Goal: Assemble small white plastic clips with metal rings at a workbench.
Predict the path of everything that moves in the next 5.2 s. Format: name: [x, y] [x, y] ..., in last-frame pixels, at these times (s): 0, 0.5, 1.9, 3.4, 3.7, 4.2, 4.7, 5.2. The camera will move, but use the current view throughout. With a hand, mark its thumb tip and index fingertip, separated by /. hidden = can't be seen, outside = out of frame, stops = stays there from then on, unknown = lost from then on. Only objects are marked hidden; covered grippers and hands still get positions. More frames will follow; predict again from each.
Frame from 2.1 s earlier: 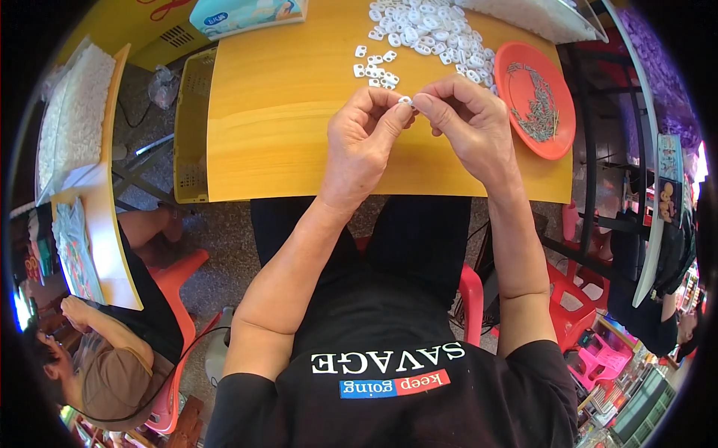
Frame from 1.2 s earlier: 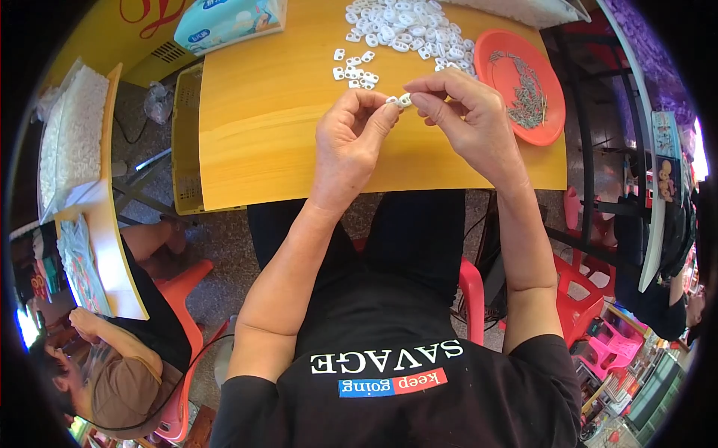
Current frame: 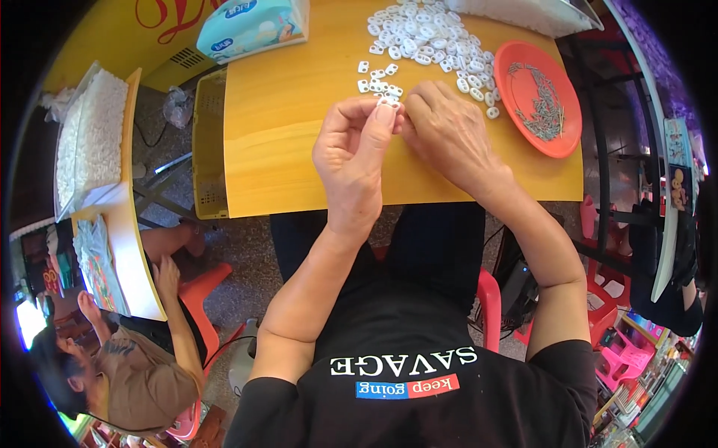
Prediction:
small white two-hole clip insert: [389, 103] [392, 110] [433, 120] [412, 114] [412, 115] [406, 121] [411, 128] [405, 145]
left hand: [383, 111]/[384, 103] [389, 125]/[387, 111] [430, 133]/[428, 123] [408, 116]/[406, 115] [414, 122]/[409, 120] [404, 124]/[402, 124] [411, 133]/[406, 134] [405, 148]/[402, 151]
right hand: [416, 115]/[420, 115] [446, 90]/[437, 77] [463, 99]/[438, 105] [435, 103]/[420, 100] [425, 112]/[424, 111] [428, 113]/[428, 109] [426, 126]/[434, 123] [424, 141]/[429, 141]

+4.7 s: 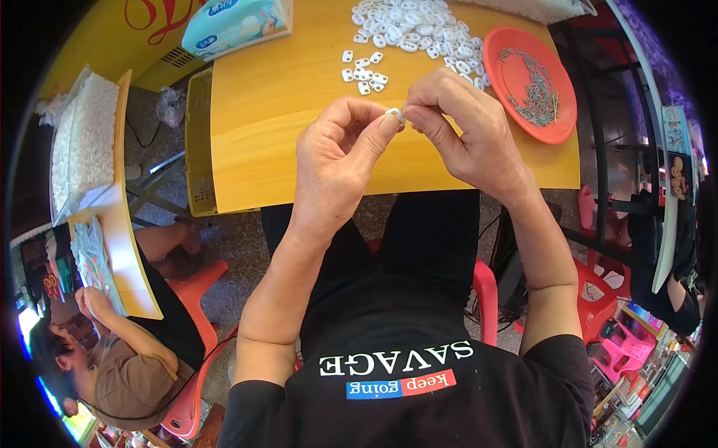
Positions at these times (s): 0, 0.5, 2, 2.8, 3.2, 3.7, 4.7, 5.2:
small white two-hole clip insert: [395, 114] [391, 132] [395, 109] [394, 107] [390, 114] [387, 115] [341, 117] hidden
white oval clip shell: hidden [417, 99] [411, 94] [403, 99] [396, 106] [391, 105] [344, 114] hidden
left hand: [395, 119]/[391, 120] [391, 135]/[389, 138] [391, 108]/[391, 110] [394, 110]/[393, 114] [390, 117]/[390, 119] [385, 121]/[380, 107] [342, 121]/[349, 101] [191, 125]/[175, 113]
right hand: [410, 111]/[419, 107] [411, 128]/[416, 127] [431, 93]/[404, 83] [416, 102]/[403, 90] [408, 109]/[396, 97] [409, 107]/[390, 88] [384, 122]/[386, 72] [512, 119]/[518, 106]

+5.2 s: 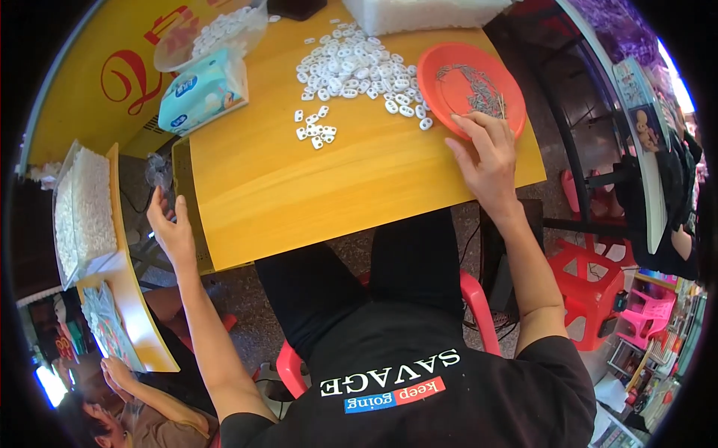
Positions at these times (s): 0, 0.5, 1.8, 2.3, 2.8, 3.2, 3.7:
left hand: [180, 194]/[164, 184] [426, 135]/[429, 103] [316, 89]/[321, 74] [322, 125]/[321, 112] [329, 135]/[330, 124] [318, 133]/[320, 116] [316, 133]/[314, 115]
right hand: [461, 136]/[463, 122] [476, 128]/[480, 118] [463, 134]/[468, 121] [468, 133]/[470, 126] [465, 137]/[466, 129] [483, 109]/[482, 99] [462, 91]/[461, 79]

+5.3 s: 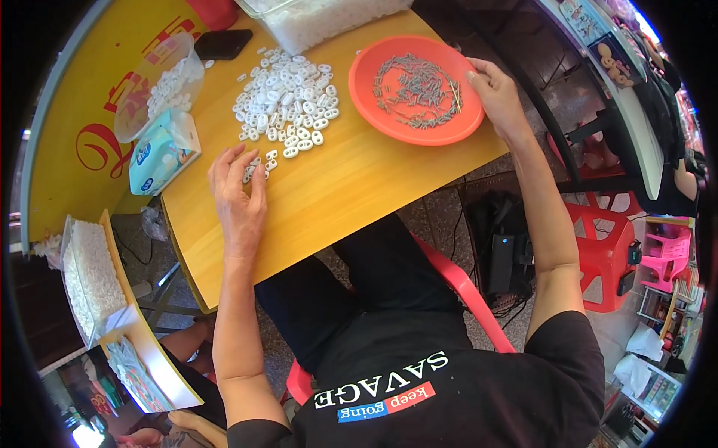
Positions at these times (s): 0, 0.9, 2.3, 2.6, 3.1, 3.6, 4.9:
small metal spring: hidden hidden hidden hidden [390, 84] [396, 80] [352, 175]
right hand: [466, 73]/[462, 64] [462, 70]/[456, 60] [390, 90]/[393, 83] [392, 86]/[396, 80] [399, 86]/[398, 102] [404, 83]/[400, 91] [362, 170]/[361, 166]

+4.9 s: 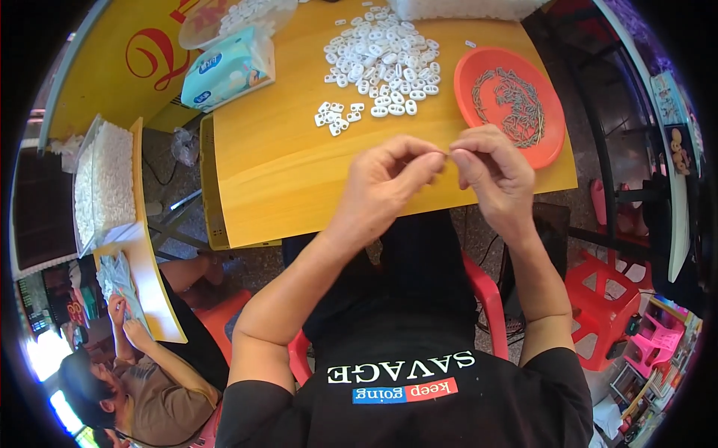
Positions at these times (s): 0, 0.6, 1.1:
small metal spring: [448, 156] [414, 136] [412, 135]
left hand: [437, 154]/[441, 161] [362, 99]/[359, 94] [382, 93]/[380, 96]
right hand: [458, 155]/[458, 151] [424, 140]/[428, 136] [420, 139]/[424, 135]

